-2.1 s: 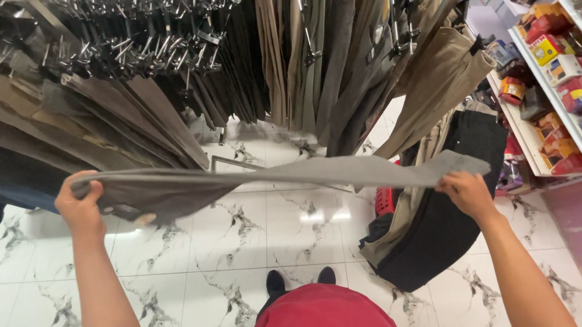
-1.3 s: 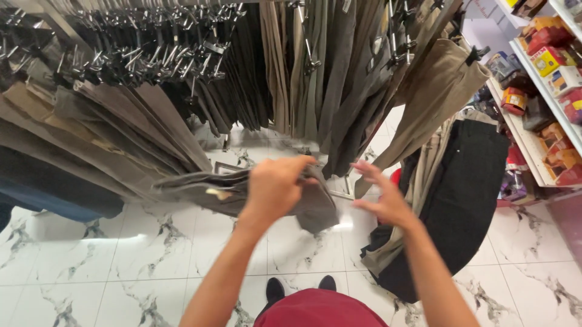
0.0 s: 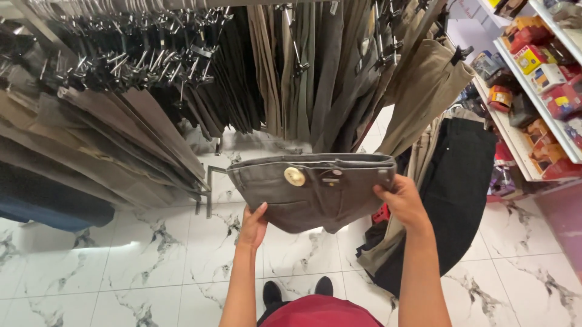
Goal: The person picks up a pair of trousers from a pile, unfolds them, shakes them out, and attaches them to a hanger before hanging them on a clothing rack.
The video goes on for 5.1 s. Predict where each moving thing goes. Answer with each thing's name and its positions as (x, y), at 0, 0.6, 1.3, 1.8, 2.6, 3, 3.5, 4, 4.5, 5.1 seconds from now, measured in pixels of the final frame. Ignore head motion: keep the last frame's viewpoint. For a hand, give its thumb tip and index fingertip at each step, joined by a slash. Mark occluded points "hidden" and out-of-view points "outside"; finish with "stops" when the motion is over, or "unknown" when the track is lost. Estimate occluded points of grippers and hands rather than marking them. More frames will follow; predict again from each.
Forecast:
gray trousers: (309, 198) (331, 199) (306, 191) (291, 206) (309, 190) (313, 182) (341, 187) (339, 178) (323, 193) (341, 186)
left hand: (267, 202)/(261, 188) (294, 187)/(290, 185) (318, 192)/(307, 198) (282, 218)/(282, 208) (270, 184)/(273, 180) (259, 180)/(266, 177) (275, 200)/(278, 188) (277, 185)/(282, 180) (236, 179)/(241, 177) (235, 196)/(251, 182)
right hand: (371, 186)/(371, 187) (400, 189)/(403, 178) (298, 197)/(301, 150) (311, 178)/(310, 169) (354, 175)/(357, 170) (381, 160)/(381, 159) (408, 150)/(410, 149) (412, 150)/(413, 147) (410, 173)/(409, 166) (434, 144)/(437, 143)

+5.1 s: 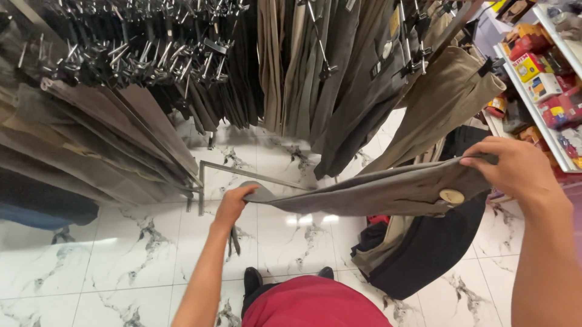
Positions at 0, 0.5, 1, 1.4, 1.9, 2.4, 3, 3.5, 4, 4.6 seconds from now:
gray trousers: (359, 198) (355, 191) (367, 188) (372, 173) (357, 193) (364, 186) (331, 191) (323, 192) (337, 198) (330, 182)
left hand: (240, 202)/(258, 187) (230, 201)/(244, 191) (232, 201)/(243, 188) (239, 186)/(243, 185) (205, 189)/(211, 178) (216, 192)/(224, 186) (176, 197)/(183, 195) (234, 201)/(219, 186) (330, 182)/(330, 174) (328, 178)/(328, 168)
right hand: (465, 161)/(468, 160) (471, 159)/(470, 160) (530, 137)/(531, 137) (503, 153)/(505, 151) (519, 143)/(518, 143) (532, 143)/(527, 143) (484, 174)/(484, 171) (379, 173)/(382, 171) (331, 179)/(332, 165) (354, 218)/(374, 201)

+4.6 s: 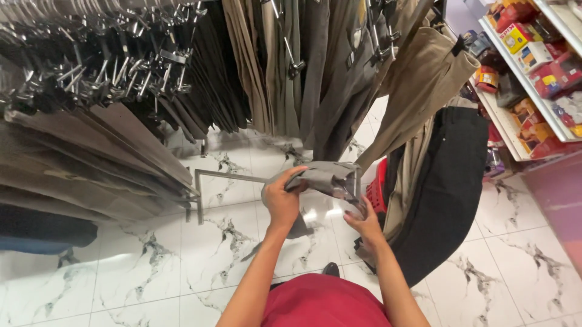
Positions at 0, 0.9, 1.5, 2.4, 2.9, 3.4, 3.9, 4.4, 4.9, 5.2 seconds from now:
gray trousers: (314, 182) (286, 210) (291, 207) (288, 226) (293, 178) (287, 223) (287, 204) (285, 206) (292, 224) (289, 228)
left hand: (307, 179)/(305, 169) (247, 184)/(242, 179) (240, 189)/(237, 203) (233, 216)/(230, 212) (243, 142)/(238, 136) (242, 254)/(247, 243) (235, 171)/(230, 172) (234, 238)/(249, 227) (239, 199)/(236, 195) (239, 213)/(234, 206)
right hand: (343, 215)/(364, 195) (367, 186)/(370, 183) (347, 189)/(365, 175) (368, 233)/(369, 217) (364, 142)/(362, 134) (364, 232)/(355, 226) (342, 159)/(338, 152) (359, 214)/(349, 204) (357, 184)/(356, 173) (358, 190)/(357, 183)

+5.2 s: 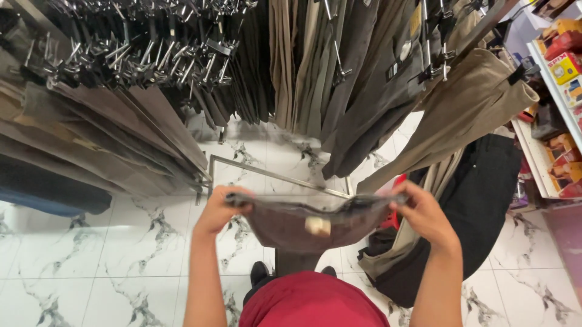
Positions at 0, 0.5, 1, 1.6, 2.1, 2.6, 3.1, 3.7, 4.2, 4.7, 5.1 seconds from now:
gray trousers: (307, 232) (306, 210) (298, 208) (260, 239) (285, 213) (293, 202) (280, 189) (261, 194) (261, 203) (260, 189) (261, 166)
black and metal clip hanger: (335, 42) (335, 42) (335, 42) (335, 42) (335, 42) (335, 42) (335, 42) (331, 33) (346, 31) (334, 78) (310, 144)
left hand: (259, 209)/(255, 201) (258, 195)/(256, 188) (243, 190)/(240, 183) (216, 216)/(228, 193) (230, 221)/(226, 192) (239, 196)/(229, 186) (241, 188)/(239, 183) (225, 199)/(225, 191) (229, 203)/(226, 199) (236, 186)/(234, 187) (234, 159)/(230, 161)
right hand: (384, 204)/(384, 196) (382, 198)/(385, 190) (368, 195)/(374, 185) (337, 211)/(340, 212) (341, 204)/(344, 205) (351, 186)/(354, 186) (351, 168)/(348, 162) (328, 66)/(341, 56) (354, 59)/(359, 57) (380, 108)/(378, 103) (366, 153)/(361, 143)

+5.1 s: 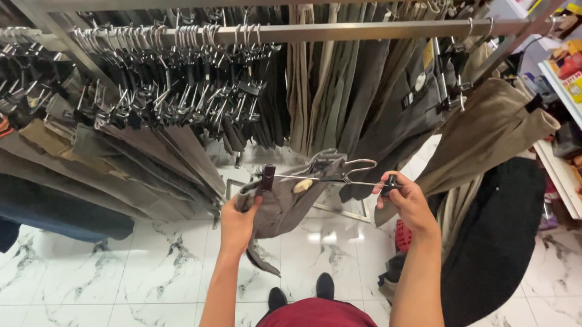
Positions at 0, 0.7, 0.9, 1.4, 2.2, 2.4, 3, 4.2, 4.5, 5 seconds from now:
gray trousers: (286, 202) (266, 240) (264, 252) (297, 275) (337, 240) (344, 243) (318, 254) (314, 255) (319, 254) (314, 258)
black and metal clip hanger: (332, 178) (316, 208) (317, 214) (337, 220) (353, 204) (362, 203) (329, 200) (334, 214) stops
left hand: (262, 196)/(257, 197) (252, 211)/(239, 228) (258, 223)/(241, 236) (305, 244)/(292, 241) (308, 218)/(295, 225) (322, 213)/(309, 218) (326, 214)/(314, 214) (328, 223)/(324, 219) (325, 218)/(318, 217) (333, 221)/(321, 223)
right hand: (390, 189)/(383, 179) (372, 216)/(364, 205) (370, 217)/(356, 211) (372, 214)/(356, 212) (401, 205)/(404, 200) (433, 201)/(449, 198) (350, 221)/(346, 201) (340, 210)/(347, 201) (335, 215)/(341, 205) (332, 219)/(339, 208)

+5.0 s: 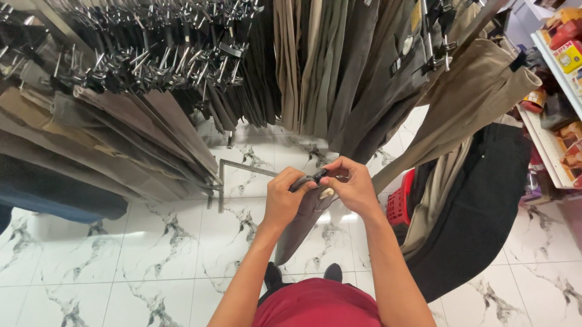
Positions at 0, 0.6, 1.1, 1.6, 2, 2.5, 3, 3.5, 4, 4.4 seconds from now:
gray trousers: (300, 218) (304, 215) (307, 214) (298, 221) (296, 212) (295, 202) (301, 201) (312, 202) (337, 210) (332, 212)
black and metal clip hanger: (320, 182) (335, 180) (338, 187) (333, 215) (314, 188) (289, 177) (286, 180) (288, 175) (309, 170) (314, 173)
left hand: (318, 183)/(307, 185) (309, 181)/(308, 179) (294, 183)/(295, 185) (267, 191)/(273, 188) (238, 174)/(247, 177) (212, 173)/(219, 172) (216, 175)/(219, 181) (294, 193)/(263, 170) (334, 200)/(318, 190) (332, 197)/(323, 188)
right hand: (318, 181)/(325, 171) (369, 188)/(381, 156) (347, 193)/(354, 172) (347, 189)/(342, 170) (354, 178)/(358, 184) (355, 175)/(363, 171) (356, 174)/(366, 174) (362, 169)/(369, 169) (357, 175)/(364, 173) (357, 175)/(365, 173)

